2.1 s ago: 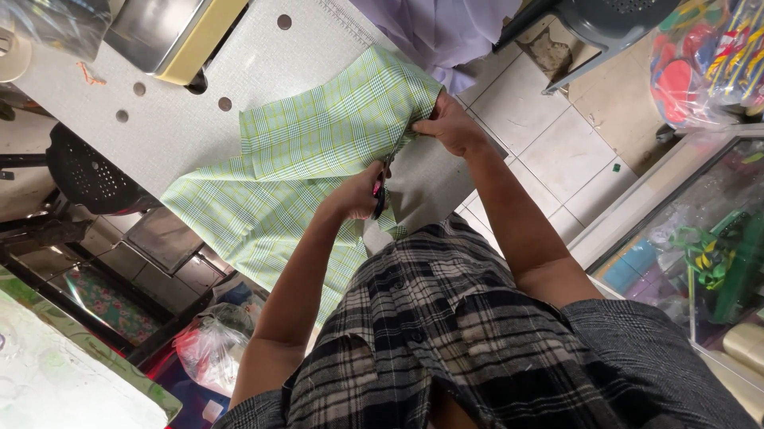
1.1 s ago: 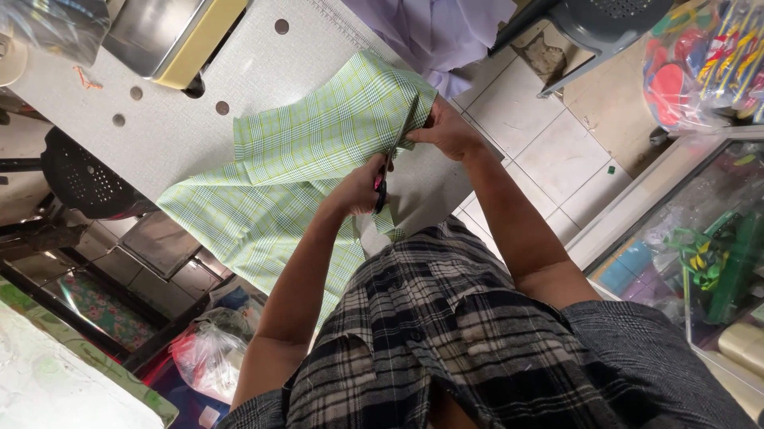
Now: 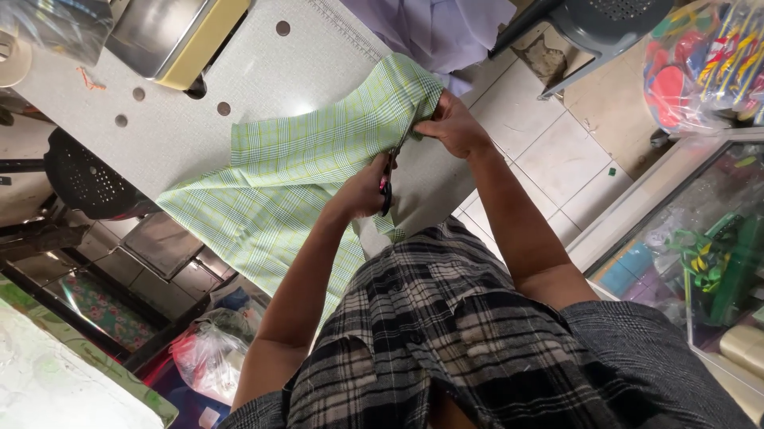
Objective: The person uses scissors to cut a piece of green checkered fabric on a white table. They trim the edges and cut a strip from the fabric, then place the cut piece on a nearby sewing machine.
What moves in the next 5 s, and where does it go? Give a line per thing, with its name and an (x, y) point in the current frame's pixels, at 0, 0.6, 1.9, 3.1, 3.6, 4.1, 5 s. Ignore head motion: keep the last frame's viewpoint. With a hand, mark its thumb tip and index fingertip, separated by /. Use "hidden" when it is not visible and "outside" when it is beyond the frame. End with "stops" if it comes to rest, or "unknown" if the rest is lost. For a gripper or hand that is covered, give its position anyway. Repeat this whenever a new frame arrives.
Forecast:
left hand: (397, 202)/(394, 170) (392, 210)/(389, 184) (395, 197)/(392, 165) (393, 198)/(394, 163) (392, 202)/(398, 167) stops
right hand: (412, 128)/(412, 94) (421, 110)/(427, 85) (421, 114)/(424, 84) (415, 129)/(407, 81) (421, 132)/(414, 86) (420, 136)/(415, 93) (414, 147)/(411, 110)

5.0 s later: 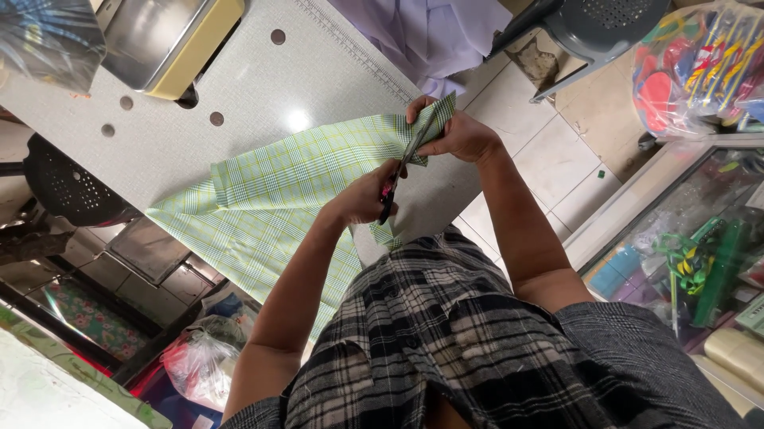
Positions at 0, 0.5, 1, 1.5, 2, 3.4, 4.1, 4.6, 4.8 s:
scissors with pink and black handles: (399, 168) (402, 163) (326, 168) (287, 165) (292, 158) (296, 114) stops
large green checkered fabric: (289, 200) (289, 202) (275, 199) (248, 184) stops
green checkered fabric strip: (383, 232) (384, 232) (381, 211) (389, 161) (394, 181) outside outside outside outside
left hand: (396, 213)/(401, 179) (399, 210)/(405, 176) (318, 209)/(327, 171) (312, 196)/(281, 171) (316, 188)/(288, 164) (326, 137)/(303, 127) outside outside outside
right hand: (413, 160)/(409, 123) (411, 160)/(409, 125) (415, 113)/(414, 94) (435, 96)/(418, 75) (391, 202)/(388, 199) outside outside outside outside

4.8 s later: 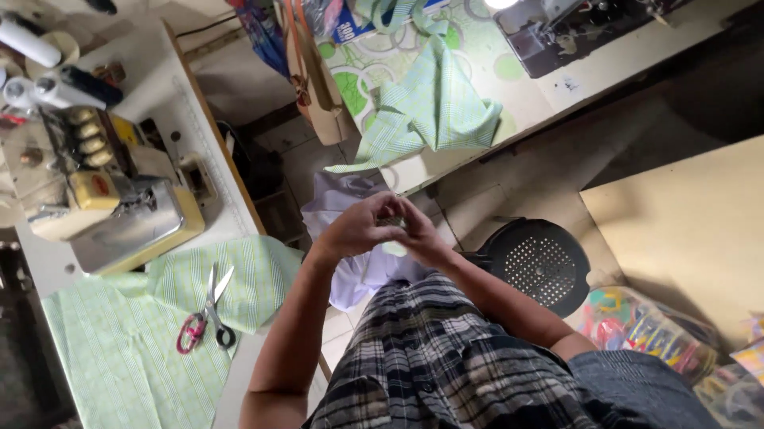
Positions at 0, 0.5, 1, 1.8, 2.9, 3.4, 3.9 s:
green checkered fabric strip: (394, 244) (470, 209) (480, 196) (445, 186) (552, 134) (622, 195) (689, 254)
bunch of green checkered fabric strips: (392, 14) (392, 14) outside (409, 67) (389, 122) (392, 111) (384, 113)
left hand: (409, 234)/(405, 214) (398, 67)/(391, 46) (395, 42)/(380, 26) (428, 27)/(426, 34) (385, 204)/(390, 192) (360, 109)/(364, 111) (376, 180)/(380, 161)
right hand: (377, 232)/(377, 202) (481, 194)/(471, 200) (496, 179)/(483, 189) (464, 137)/(437, 132) (602, 57)/(628, 43) unknown

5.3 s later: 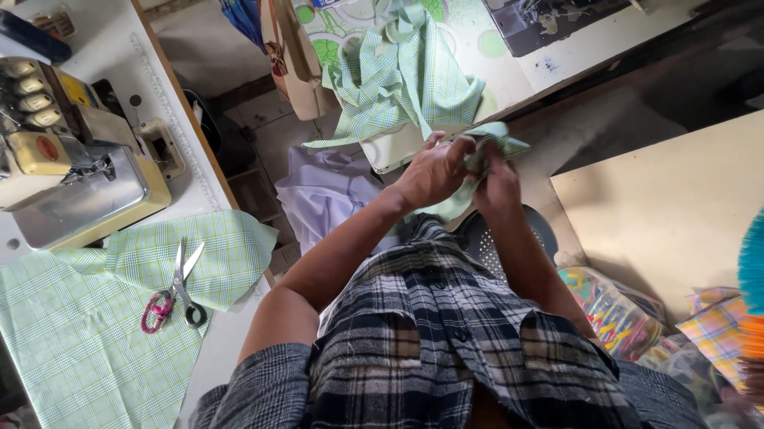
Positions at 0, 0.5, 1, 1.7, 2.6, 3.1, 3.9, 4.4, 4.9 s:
green checkered fabric strip: (483, 149) (561, 186) (664, 236) (454, 173) (462, 156) (532, 152) (470, 231) (434, 180) (293, 204)
bunch of green checkered fabric strips: (412, 107) (531, 109) (652, 243) (456, 166) (454, 163) (537, 149) (502, 180) (462, 141) (329, 141)
left hand: (468, 171)/(472, 151) (374, 55)/(382, 59) (380, 107)/(373, 76) (442, 124)/(455, 131) (417, 202)/(441, 181) (411, 237)/(415, 230) (489, 282)/(480, 268) (321, 269)/(323, 266) (255, 205)/(259, 212)

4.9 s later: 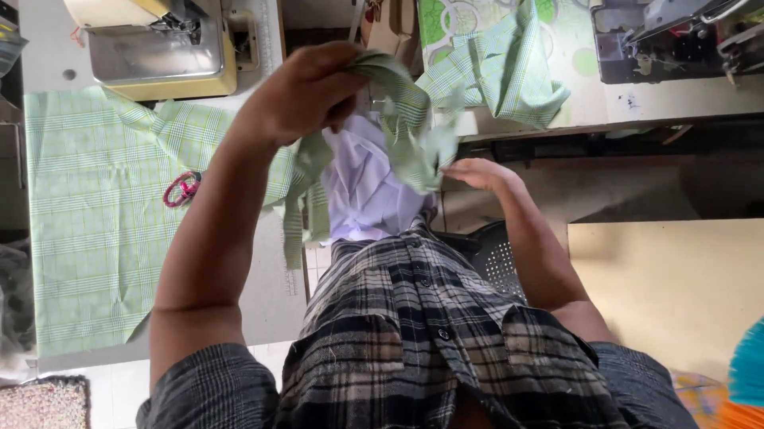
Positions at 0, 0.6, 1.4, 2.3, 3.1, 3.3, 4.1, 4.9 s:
scissors with pink and black handles: (191, 186) (191, 186) (191, 186) (191, 186) (191, 186) (191, 186) (219, 195) (147, 258)
large green checkered fabric: (119, 203) (119, 203) (119, 203) (119, 203) (119, 203) (119, 203) (119, 203) (164, 200)
green checkered fabric strip: (394, 95) (384, 83) (469, 91) hidden hidden hidden hidden hidden
bunch of green checkered fabric strips: (394, 95) (378, 77) (437, 95) outside stops
left hand: (360, 82)/(360, 91) (355, 89)/(355, 92) (415, 167)/(409, 172) outside (275, 236)/(266, 219) (278, 290)/(271, 278) (230, 208)/(218, 194) (148, 281)/(141, 263)
right hand: (438, 170)/(450, 176) (419, 103)/(412, 96) (570, 23)/(550, 37) outside (451, 242)/(445, 225) (444, 239)/(437, 221) (294, 270)/(281, 241) (257, 208)/(274, 174)

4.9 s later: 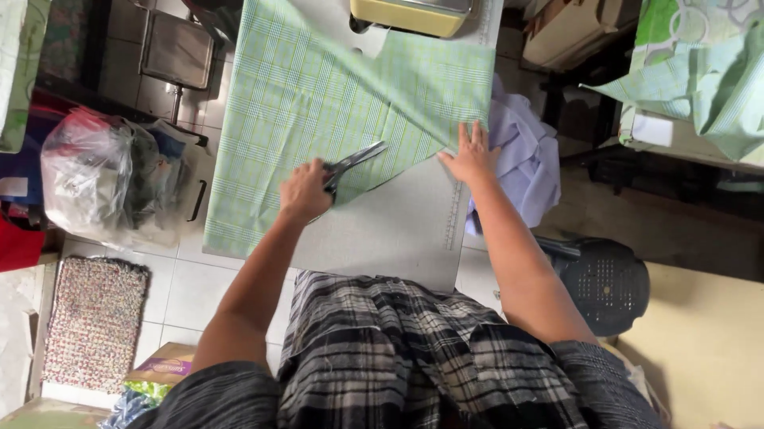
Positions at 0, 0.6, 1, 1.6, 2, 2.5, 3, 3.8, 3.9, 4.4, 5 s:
scissors with pink and black handles: (339, 169) (365, 155) (349, 172) (333, 178) (322, 191) (323, 273) (336, 261) (338, 256) (341, 255) (346, 259) (353, 253)
large green checkered fabric: (328, 119) (326, 126) (325, 137) (325, 130) (328, 145) (320, 160) (315, 164) (315, 163) (313, 161) (314, 167) (317, 157)
left hand: (326, 191)/(321, 173) (362, 187)/(350, 174) (342, 200)/(333, 193) (325, 214)/(314, 192) (322, 217)/(328, 209) (320, 315)/(305, 302) (341, 301)/(327, 287) (337, 299)/(326, 288) (338, 296)/(326, 284) (347, 294)/(337, 285) (352, 283)/(347, 278)
right hand: (439, 153)/(461, 124) (387, 194)/(401, 169) (400, 170)/(424, 139) (381, 215)/(397, 205) (367, 212)/(373, 213) (366, 220)/(374, 216) (362, 226)/(370, 222) (360, 231)/(366, 225) (359, 233)/(365, 228) (359, 245)/(365, 239) (357, 257)/(365, 258)

